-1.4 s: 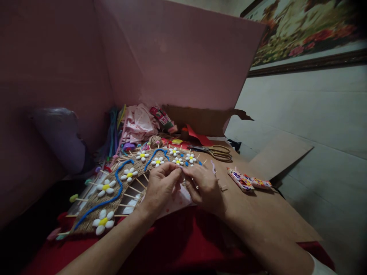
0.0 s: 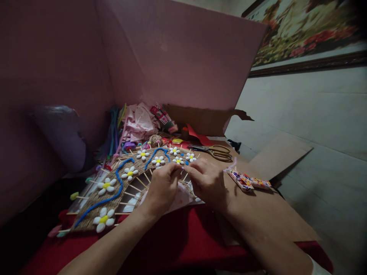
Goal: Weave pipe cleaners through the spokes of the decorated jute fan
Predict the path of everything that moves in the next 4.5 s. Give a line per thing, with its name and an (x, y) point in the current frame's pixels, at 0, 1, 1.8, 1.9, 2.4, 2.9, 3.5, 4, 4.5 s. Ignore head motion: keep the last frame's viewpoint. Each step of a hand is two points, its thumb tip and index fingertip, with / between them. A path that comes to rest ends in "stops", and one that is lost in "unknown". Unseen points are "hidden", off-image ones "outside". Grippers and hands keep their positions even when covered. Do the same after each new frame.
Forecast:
right hand: (189, 172)/(183, 171) (188, 174)/(182, 167) (186, 176)/(183, 173) (185, 175)/(183, 174) (188, 172)/(185, 170) (191, 170)/(187, 170) (187, 173)/(183, 172) (190, 171)/(186, 170) (184, 177)/(184, 181)

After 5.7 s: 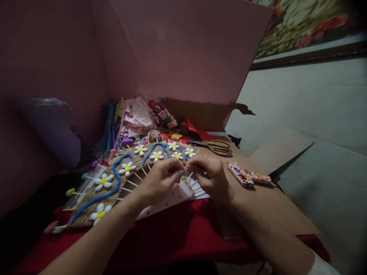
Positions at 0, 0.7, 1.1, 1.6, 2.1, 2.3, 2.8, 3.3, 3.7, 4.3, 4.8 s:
left hand: (185, 171)/(184, 175) (183, 166)/(187, 167) (182, 167)/(186, 169) (182, 168)/(184, 173) (184, 166)/(186, 170) (182, 166)/(185, 172) (180, 166)/(182, 172) (180, 167)/(185, 171) (180, 170)/(183, 176) (185, 163)/(185, 167) (188, 166)/(184, 169)
right hand: (190, 167)/(187, 171) (186, 172)/(184, 174) (186, 168)/(183, 170) (188, 171)/(185, 173) (188, 170)/(186, 174) (187, 171)/(186, 174) (185, 169)/(183, 170) (186, 171)/(185, 174) (185, 172)/(181, 175) (186, 167)/(185, 172) (186, 169)/(186, 174)

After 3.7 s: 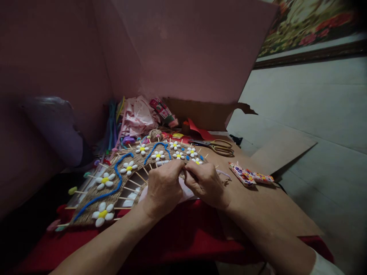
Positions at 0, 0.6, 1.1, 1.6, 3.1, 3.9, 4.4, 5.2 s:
left hand: (182, 170)/(185, 175) (188, 163)/(187, 167) (191, 165)/(186, 168) (184, 160)/(180, 165) (188, 165)/(187, 170) (192, 168)/(187, 171) (188, 168)/(189, 171) (186, 159)/(182, 164)

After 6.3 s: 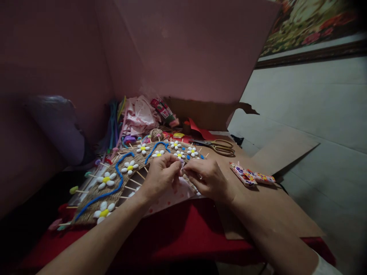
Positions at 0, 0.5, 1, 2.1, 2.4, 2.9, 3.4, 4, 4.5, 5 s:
light purple pipe cleaner: (182, 163) (189, 166) (185, 163) (187, 167) (188, 167) (184, 163) (183, 163) (188, 164) (189, 165) (186, 164)
left hand: (185, 161)/(183, 167) (191, 167)/(189, 172) (186, 165)/(187, 168) (184, 171)/(185, 177) (183, 170)/(186, 176) (186, 161)/(184, 166) (186, 161)/(183, 167) (190, 162)/(186, 167) (191, 166)/(191, 165) (189, 164)/(188, 165)
right hand: (187, 174)/(185, 177) (190, 163)/(191, 167) (187, 169)/(185, 172) (190, 173)/(190, 178) (190, 172)/(190, 177) (189, 169)/(187, 172) (187, 175)/(184, 178) (190, 165)/(190, 169) (189, 167)/(189, 172) (188, 166)/(187, 171)

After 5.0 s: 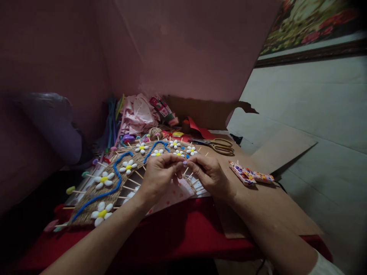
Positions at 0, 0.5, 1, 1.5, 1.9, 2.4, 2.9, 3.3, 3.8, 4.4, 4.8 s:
light purple pipe cleaner: (185, 163) (185, 164) (186, 165) (185, 159) (185, 159) (187, 163) (187, 159) (188, 157) (186, 158) (192, 146) (193, 141)
left hand: (188, 163)/(187, 164) (187, 166)/(187, 171) (185, 167)/(187, 171) (187, 160)/(187, 162) (186, 163)/(187, 164) (186, 166)/(187, 168) (188, 160)/(188, 161) (189, 158)/(189, 157) (188, 160)/(186, 156) (176, 150)/(171, 149) (174, 148)/(168, 148)
right hand: (187, 165)/(186, 170) (188, 167)/(186, 170) (188, 167)/(189, 172) (188, 163)/(185, 166) (187, 165)/(185, 168) (188, 166)/(190, 172) (188, 162)/(187, 166) (190, 163)/(186, 164) (190, 164)/(186, 163) (212, 144)/(208, 132) (223, 139)/(220, 138)

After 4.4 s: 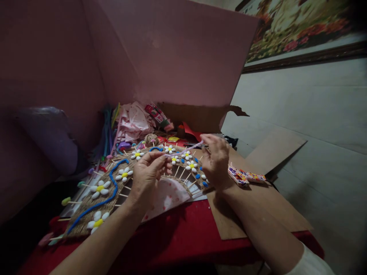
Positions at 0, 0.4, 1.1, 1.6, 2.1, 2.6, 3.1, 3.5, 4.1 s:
light purple pipe cleaner: (185, 151) (186, 147) (175, 144) (181, 143) (191, 147) (195, 147) (194, 144) (194, 143) (167, 136)
gold-handled scissors: (200, 147) (209, 147) (209, 142) (221, 171) (199, 172) (194, 173) (194, 173) stops
left hand: (170, 156)/(165, 155) (167, 154)/(163, 154) (165, 153)/(160, 153) (165, 154)/(161, 153) (171, 162)/(167, 160) (176, 166)/(172, 164) (175, 168)/(172, 166) (175, 169)/(173, 166) (176, 165)/(171, 166)
right hand: (205, 148)/(200, 137) (216, 143)/(214, 141) (214, 148)/(211, 135) (226, 190)/(218, 172) (197, 194)/(198, 173) (191, 199)/(194, 170) (190, 200)/(189, 173) (189, 199)/(189, 176) (186, 196)/(186, 176)

